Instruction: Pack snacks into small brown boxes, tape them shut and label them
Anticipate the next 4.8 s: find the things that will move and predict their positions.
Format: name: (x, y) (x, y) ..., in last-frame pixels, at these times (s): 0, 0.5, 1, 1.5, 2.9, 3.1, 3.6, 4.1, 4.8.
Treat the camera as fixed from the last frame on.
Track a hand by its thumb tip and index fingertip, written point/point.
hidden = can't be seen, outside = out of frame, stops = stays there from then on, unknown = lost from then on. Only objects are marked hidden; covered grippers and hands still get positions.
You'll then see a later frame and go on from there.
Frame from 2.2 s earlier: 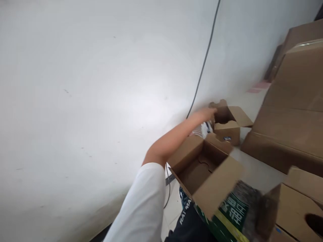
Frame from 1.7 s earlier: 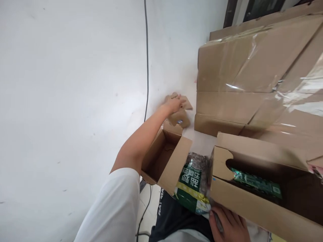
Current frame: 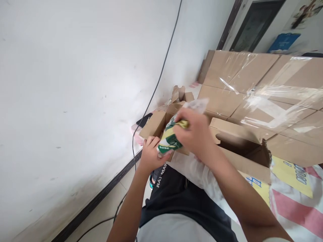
medium brown cardboard box: hidden (165, 132) (169, 126) (174, 124) stops
green and yellow snack bag: (177, 129) (163, 132) (167, 129) (176, 124) stops
orange and blue tape dispenser: (267, 160) (267, 160) (267, 160) (267, 160) (267, 160) (270, 163) outside outside (322, 200)
right hand: (181, 126)/(177, 126) (171, 126)/(167, 125) (165, 135)/(163, 130) (274, 210)/(272, 203) (277, 165)/(285, 158) (275, 169)/(284, 162) outside outside unknown

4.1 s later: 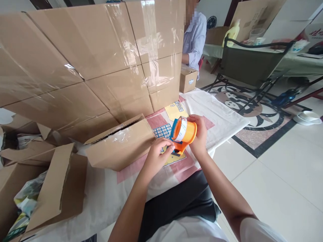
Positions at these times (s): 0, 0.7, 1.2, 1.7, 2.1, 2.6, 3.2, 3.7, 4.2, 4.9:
orange and blue tape dispenser: (183, 133) (183, 125) (183, 121) (178, 118) (173, 117) (173, 117) (173, 117) (173, 117) (173, 117) (177, 121)
left hand: (174, 147)/(174, 150) (171, 142)/(170, 145) (173, 146)/(174, 148) (161, 151)/(161, 154) (160, 153)/(160, 157) (129, 139)/(127, 136) (125, 143)/(130, 139) (125, 149)/(126, 142) (125, 151)/(123, 143) (136, 154)/(136, 149)

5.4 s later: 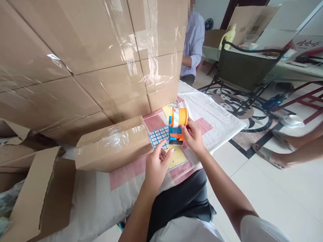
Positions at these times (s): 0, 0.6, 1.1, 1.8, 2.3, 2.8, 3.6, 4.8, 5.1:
medium brown cardboard box: (30, 198) (30, 198) (30, 198) (30, 198) (30, 198) (30, 198) (19, 199) (16, 212) (20, 209)
orange and blue tape dispenser: (178, 125) (177, 131) (179, 140) (175, 128) stops
left hand: (172, 150)/(170, 143) (172, 154)/(175, 154) (174, 165)/(177, 170) (154, 168)/(158, 169) (128, 189)/(135, 185) outside (18, 233)/outside outside outside
right hand: (181, 125)/(184, 131) (181, 130)/(184, 137) (186, 127)/(189, 138) (176, 119)/(181, 125) (114, 187)/(123, 191) (17, 238)/(33, 240) outside outside outside

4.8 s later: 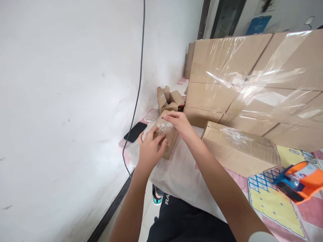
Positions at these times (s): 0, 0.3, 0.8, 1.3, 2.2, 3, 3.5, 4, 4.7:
orange and blue tape dispenser: (300, 182) (300, 182) (300, 182) (300, 182) (300, 182) (302, 177) (311, 191) outside (307, 180)
left hand: (165, 140)/(166, 137) (162, 135)/(156, 125) (162, 134)/(159, 126) (166, 137)/(168, 133) (189, 180)/(193, 181) (301, 188)/(296, 190) (315, 211)/(318, 218) (307, 208)/(308, 213) (283, 194)/(280, 195)
right hand: (163, 117)/(164, 118) (161, 118)/(162, 120) (163, 128)/(164, 126) (162, 129)/(161, 128) (283, 152)/(280, 150) (320, 181)/outside outside outside (292, 189)/(286, 196)

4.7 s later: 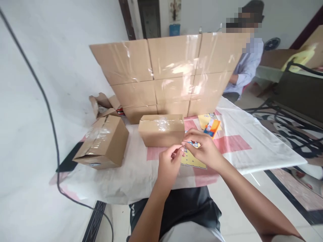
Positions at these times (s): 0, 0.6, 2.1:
left hand: (183, 147)/(185, 148) (108, 114)/(102, 102) unknown
right hand: (182, 142)/(182, 148) (127, 115)/(130, 121) (135, 160)/(134, 166)

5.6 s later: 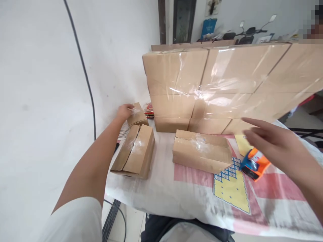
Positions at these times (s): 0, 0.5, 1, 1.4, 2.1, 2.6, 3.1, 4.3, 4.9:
yellow sheet of blue-edged labels: (231, 185) (231, 185) (224, 177) (244, 211) (240, 209) (243, 212) (232, 198) (206, 187) (207, 186)
right hand: (246, 134)/(243, 122) (293, 222)/(280, 213) (225, 182)/(238, 182) (261, 231)/(268, 207) (252, 217)/(245, 227) (249, 211)/(252, 201) (239, 196)/(247, 189) (218, 213)/(223, 217) (209, 191)/(213, 201)

